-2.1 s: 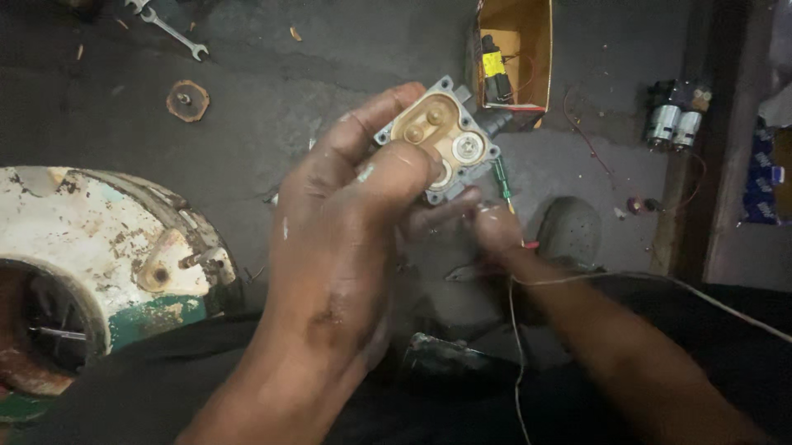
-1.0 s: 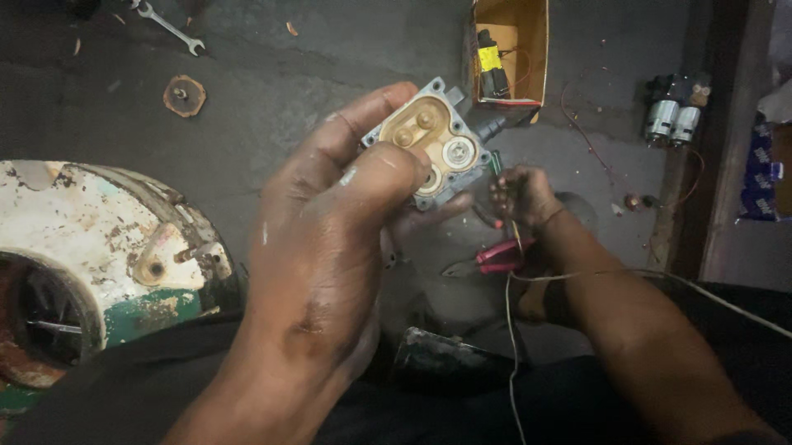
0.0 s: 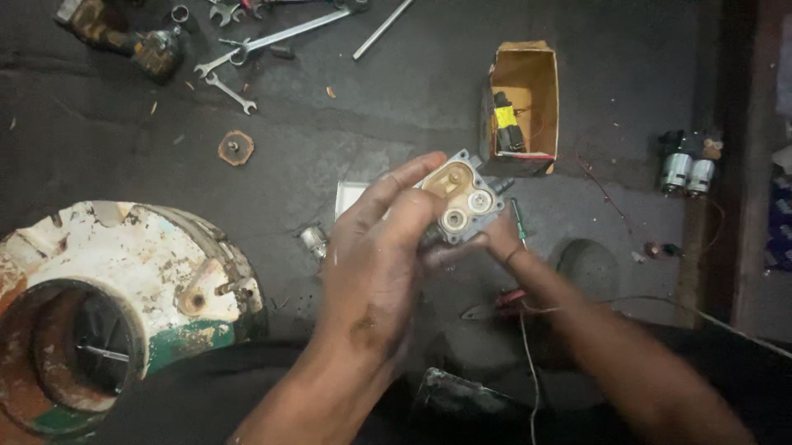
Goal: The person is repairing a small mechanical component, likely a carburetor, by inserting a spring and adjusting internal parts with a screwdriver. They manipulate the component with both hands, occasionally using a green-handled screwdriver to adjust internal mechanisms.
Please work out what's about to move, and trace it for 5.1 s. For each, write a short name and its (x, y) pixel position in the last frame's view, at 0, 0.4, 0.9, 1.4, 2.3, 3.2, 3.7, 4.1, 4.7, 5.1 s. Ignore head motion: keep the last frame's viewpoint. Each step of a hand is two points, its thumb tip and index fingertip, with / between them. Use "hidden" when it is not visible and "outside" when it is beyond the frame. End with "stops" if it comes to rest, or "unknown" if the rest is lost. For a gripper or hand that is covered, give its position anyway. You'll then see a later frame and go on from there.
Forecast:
grey pump housing with tan valve insert: (458, 198) (493, 162) (487, 174) (519, 191) (533, 190) (535, 186) (530, 195) stops
small white valve piece: hidden hidden (606, 206) (546, 225) hidden hidden hidden hidden hidden hidden
left hand: (431, 195)/(442, 167) (450, 159)/(493, 156) (461, 168)/(478, 159) (508, 208)/(511, 162) (524, 209)/(530, 167) (524, 213)/(525, 164) (518, 204)/(524, 176) (510, 205)/(513, 175) (524, 204)/(529, 170) (522, 212)/(525, 177)
right hand: (447, 196)/(456, 176) (628, 9)/(607, 23) (615, 219)/(614, 205) (559, 245)/(555, 219) (565, 253)/(543, 222) (554, 239)/(557, 210) (552, 224)/(553, 196) (547, 231)/(553, 201) (551, 236)/(558, 210) (551, 247)/(558, 212)

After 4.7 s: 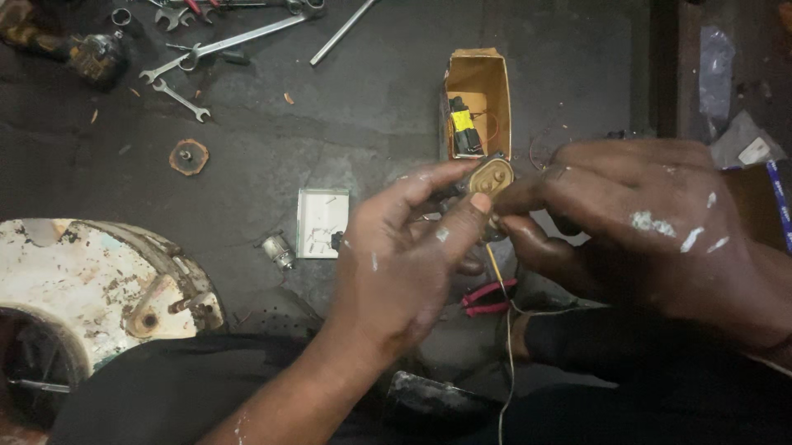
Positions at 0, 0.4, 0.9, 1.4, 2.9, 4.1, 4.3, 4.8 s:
grey pump housing with tan valve insert: (490, 188) (489, 192) (490, 192) (485, 184) (483, 179) (449, 175) (442, 171) (435, 173)
left hand: (482, 199)/(486, 168) (481, 208)/(483, 175) (480, 215)/(479, 179) (473, 215)/(477, 173) (471, 210)/(470, 160) (433, 178)/(431, 155) (423, 174)/(430, 159) (417, 172)/(421, 164)
right hand: (510, 231)/(515, 205) (511, 241)/(515, 207) (505, 243)/(515, 214) (498, 224)/(515, 198) (498, 220)/(519, 200) (556, 163)/(533, 135) (559, 159)/(535, 148) (537, 170)/(518, 174)

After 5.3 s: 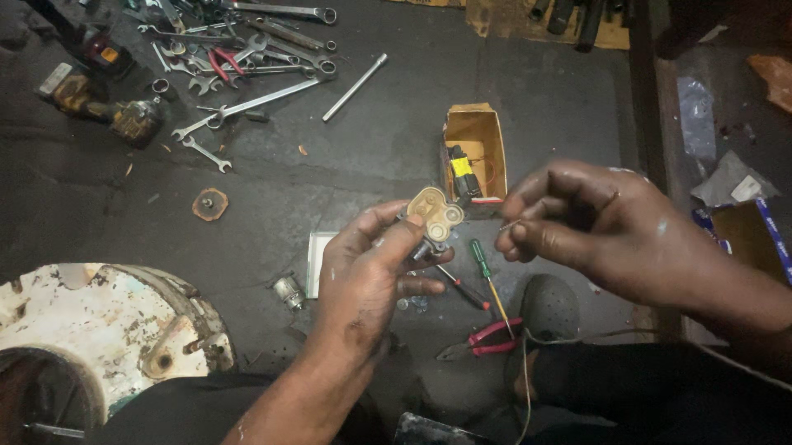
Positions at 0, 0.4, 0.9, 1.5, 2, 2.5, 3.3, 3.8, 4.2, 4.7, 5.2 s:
grey pump housing with tan valve insert: (432, 218) (437, 215) (467, 220) (471, 223) (470, 227) (472, 225) (438, 224) (429, 230) (438, 240) (432, 225) (415, 213)
left hand: (416, 216)/(419, 209) (421, 217)/(422, 200) (454, 240)/(449, 208) (462, 243)/(458, 209) (457, 231)/(464, 214) (451, 225)/(468, 214) (407, 230)/(426, 209) (392, 240)/(411, 217) (411, 246)/(422, 221) (399, 230)/(417, 208) (384, 221)/(404, 203)
right hand: (526, 236)/(514, 224) (529, 242)/(523, 225) (503, 259)/(499, 230) (496, 271)/(492, 241) (500, 270)/(490, 232) (530, 243)/(517, 216) (496, 245)/(499, 230) (409, 296)/(396, 285) (411, 292)/(402, 280) (425, 234)/(414, 223) (532, 130)/(504, 107)

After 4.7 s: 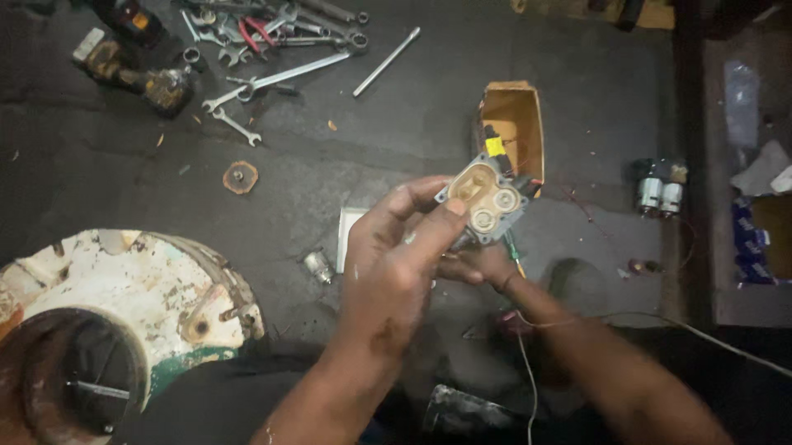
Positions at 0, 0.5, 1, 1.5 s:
grey pump housing with tan valve insert: (483, 200) (460, 190) (437, 188) (445, 181)
dark grey square cover plate: hidden (548, 117) (610, 140) hidden
left hand: (453, 203)/(465, 184) (432, 196)/(447, 180) (414, 193)/(424, 178) (423, 182)/(436, 166)
right hand: (453, 214)/(441, 204) (580, 109)/(550, 85) (626, 106)/(583, 103) outside/(741, 157)

